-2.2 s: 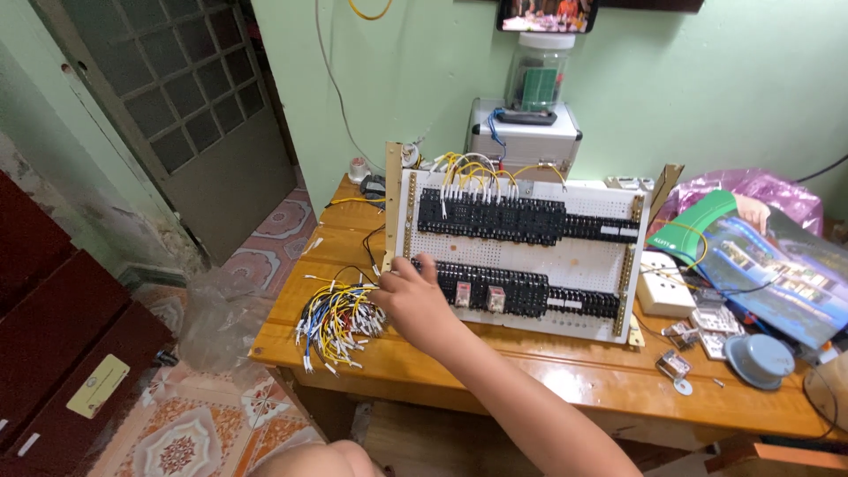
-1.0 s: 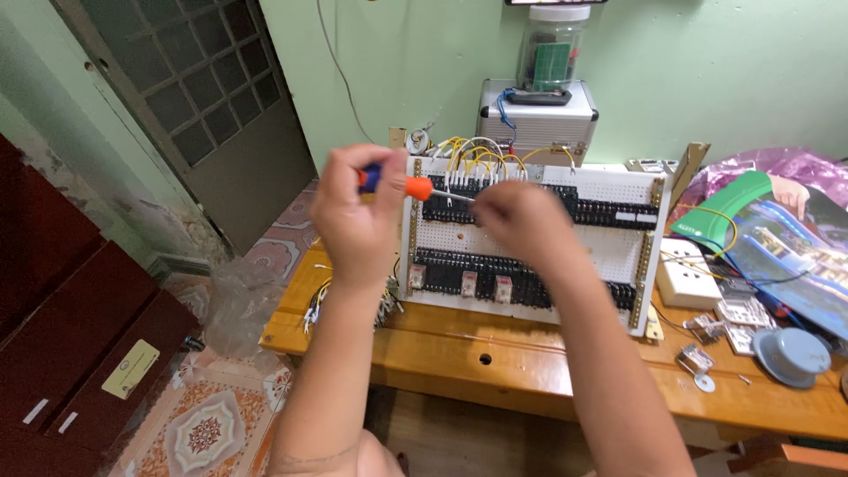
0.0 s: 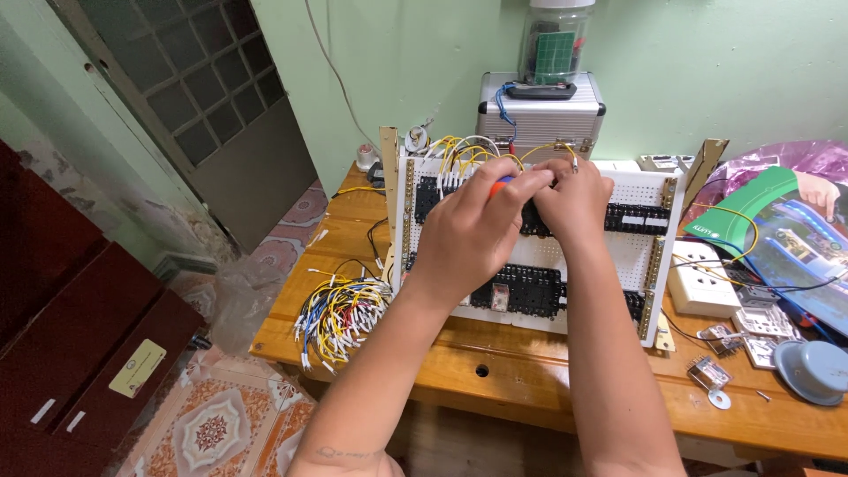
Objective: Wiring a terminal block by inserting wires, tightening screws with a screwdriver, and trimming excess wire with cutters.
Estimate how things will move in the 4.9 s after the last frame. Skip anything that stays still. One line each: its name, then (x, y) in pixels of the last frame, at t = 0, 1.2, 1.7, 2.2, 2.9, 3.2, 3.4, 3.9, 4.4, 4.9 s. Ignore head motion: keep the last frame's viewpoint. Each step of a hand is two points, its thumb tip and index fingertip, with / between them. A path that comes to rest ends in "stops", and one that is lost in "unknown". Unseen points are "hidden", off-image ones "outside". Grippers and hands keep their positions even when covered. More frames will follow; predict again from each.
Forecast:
orange and blue screwdriver: (501, 189) hidden hidden hidden hidden (538, 189) (522, 183) (437, 153) (496, 161) (488, 170)
left hand: (509, 198)/(541, 180) (539, 193)/(516, 188) (547, 221)/(537, 175) (551, 214)/(550, 152) (538, 198)/(537, 131) (543, 191)/(532, 135) (533, 179)/(526, 137) (438, 137)/(416, 114) (498, 160)/(490, 136) (486, 164)/(479, 152)
right hand: (536, 174)/(533, 177) (526, 176)/(532, 179) (528, 177)/(532, 186) (540, 173)/(544, 183) (530, 176)/(536, 180) (527, 171)/(534, 174) (527, 168)/(527, 172) (467, 187)/(470, 190) (497, 178)/(510, 181) (518, 180)/(515, 173)

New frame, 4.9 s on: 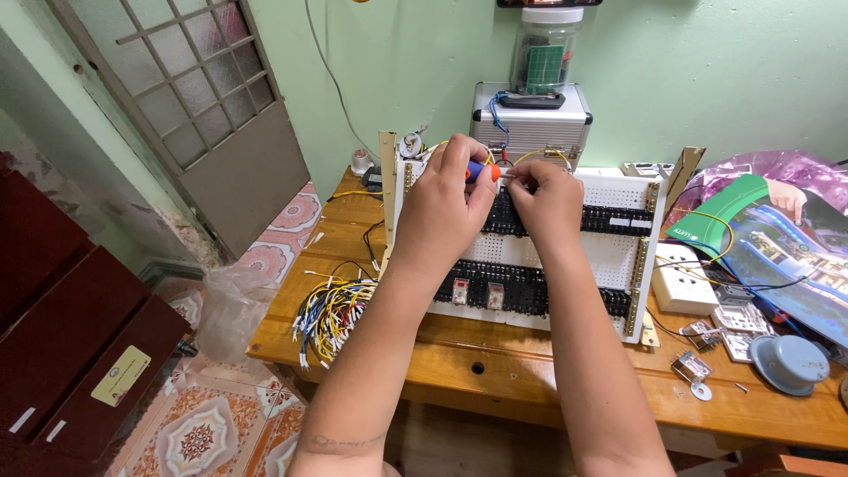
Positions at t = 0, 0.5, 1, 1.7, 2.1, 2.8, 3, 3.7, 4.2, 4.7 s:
orange and blue screwdriver: (486, 172) (484, 179) (493, 188) hidden hidden (513, 194) (512, 195) (513, 193) (518, 204) hidden
yellow jumper wire: (538, 152) (526, 155) (524, 156) (522, 160) (540, 155) (529, 144) (528, 146) (533, 148) (543, 146) (545, 149)
left hand: (484, 166)/(478, 155) (484, 175)/(483, 159) (488, 192)/(500, 172) (533, 213)/(540, 187) (541, 206)/(529, 172) (532, 190)/(511, 190) (530, 189)/(507, 189) (524, 198)/(512, 171) (518, 200)/(524, 180) (522, 215)/(539, 190)
right hand: (510, 184)/(508, 176) (517, 183)/(530, 164) (517, 182)/(526, 163) (533, 177)/(529, 163) (518, 177)/(525, 151) (517, 171)/(531, 138) (516, 172)/(533, 140) stops

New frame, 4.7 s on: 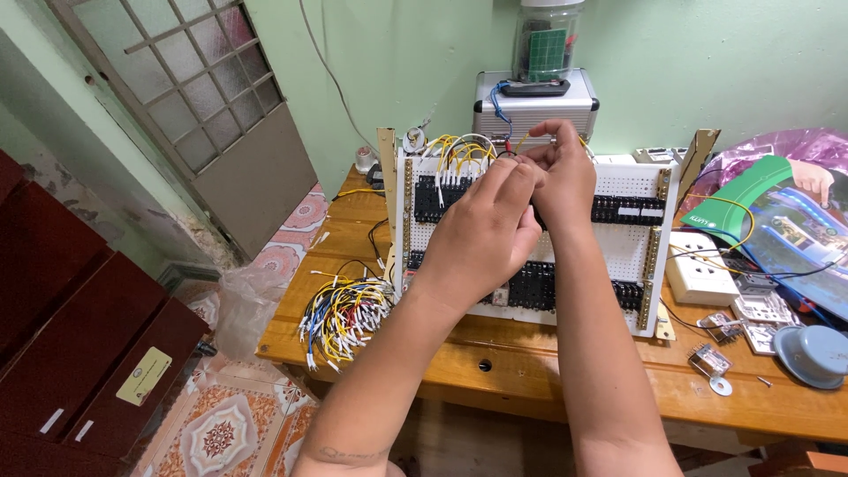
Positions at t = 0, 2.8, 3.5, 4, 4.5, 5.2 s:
orange and blue screwdriver: hidden hidden outside outside outside (460, 184)
right hand: (518, 161)/(532, 133) (395, 258)/(393, 229) (379, 308)/(377, 306) (374, 313)/(383, 318) (513, 179)/(514, 173) (520, 169)/(523, 160)

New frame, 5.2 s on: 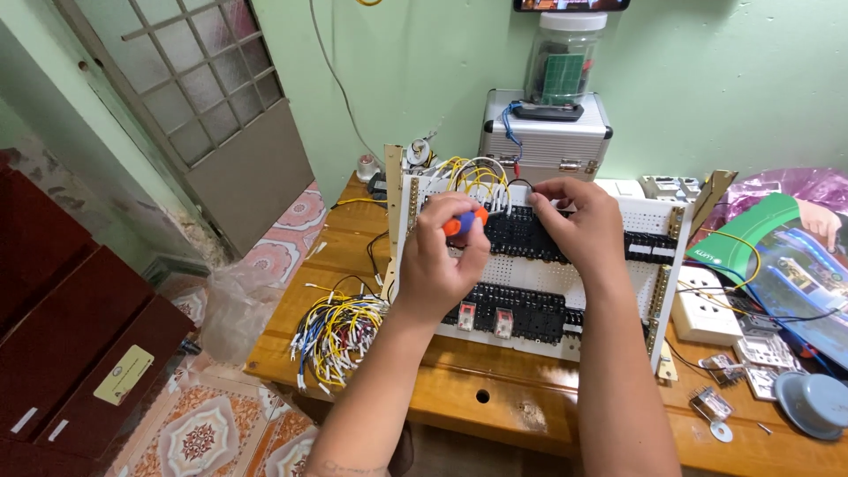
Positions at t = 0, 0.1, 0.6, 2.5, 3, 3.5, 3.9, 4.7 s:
orange and blue screwdriver: (474, 219) (482, 217) (514, 230) hidden hidden hidden (383, 298) (485, 225)
left hand: (476, 223)/(466, 205) (483, 220)/(479, 202) (528, 238)/(533, 222) unknown
right hand: (533, 198)/(535, 188) (529, 198)/(530, 188) (527, 189)/(529, 175) (375, 306)/(381, 319) (387, 337)/(373, 324) (411, 256)/(411, 253) (545, 187)/(549, 186) (516, 195)/(517, 195)

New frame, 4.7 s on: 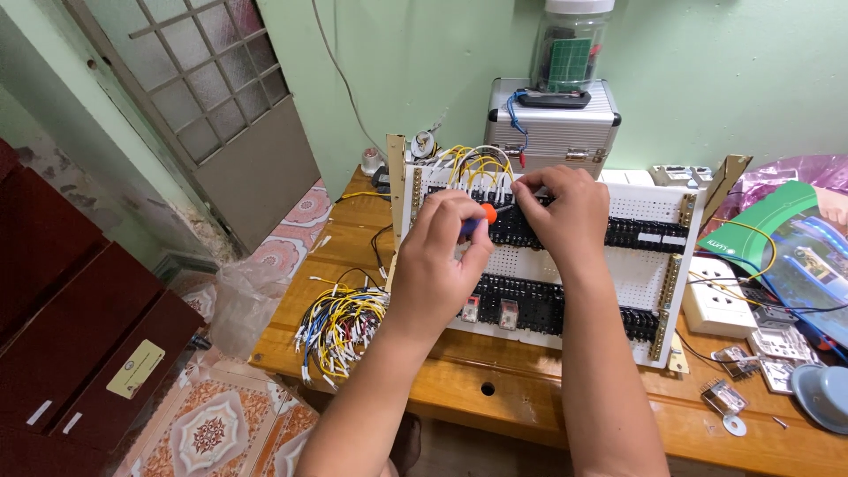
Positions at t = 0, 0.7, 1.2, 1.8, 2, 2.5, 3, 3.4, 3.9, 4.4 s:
orange and blue screwdriver: (484, 215) (502, 235) (514, 248) (434, 208) (425, 210) (457, 233) (450, 219) (453, 218) (457, 218) (461, 217)
yellow jumper wire: (488, 160) (488, 160) (491, 161) (489, 161) (488, 163) (488, 163) (477, 173) stops
left hand: (480, 220)/(482, 212) (539, 233)/(528, 204) (535, 249)/(517, 223) (413, 202)/(417, 211) (404, 199)/(403, 211) (458, 242)/(462, 210) (454, 242)/(434, 184) (461, 224)/(465, 226) (433, 220)/(430, 223) (458, 231)/(466, 224)
right hand: (518, 187)/(519, 186) (510, 191)/(516, 193) (512, 182)/(516, 186) (511, 176)/(517, 178) (509, 179)/(514, 180) (485, 181)/(494, 178) (465, 184)/(470, 177) (468, 188)/(472, 179) (468, 191)/(474, 185) (471, 183)/(474, 178)

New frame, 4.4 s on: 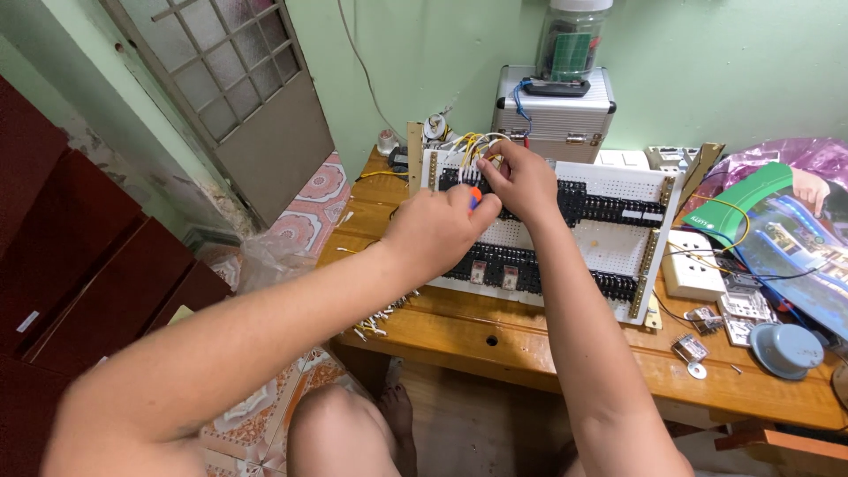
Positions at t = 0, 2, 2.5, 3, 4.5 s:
orange and blue screwdriver: (474, 196) hidden hidden (347, 379) (524, 192)
right hand: (482, 165)/(485, 161) (368, 295)/(372, 294) (379, 280)/(372, 275) (515, 162)/(520, 145) (517, 167)/(523, 169)

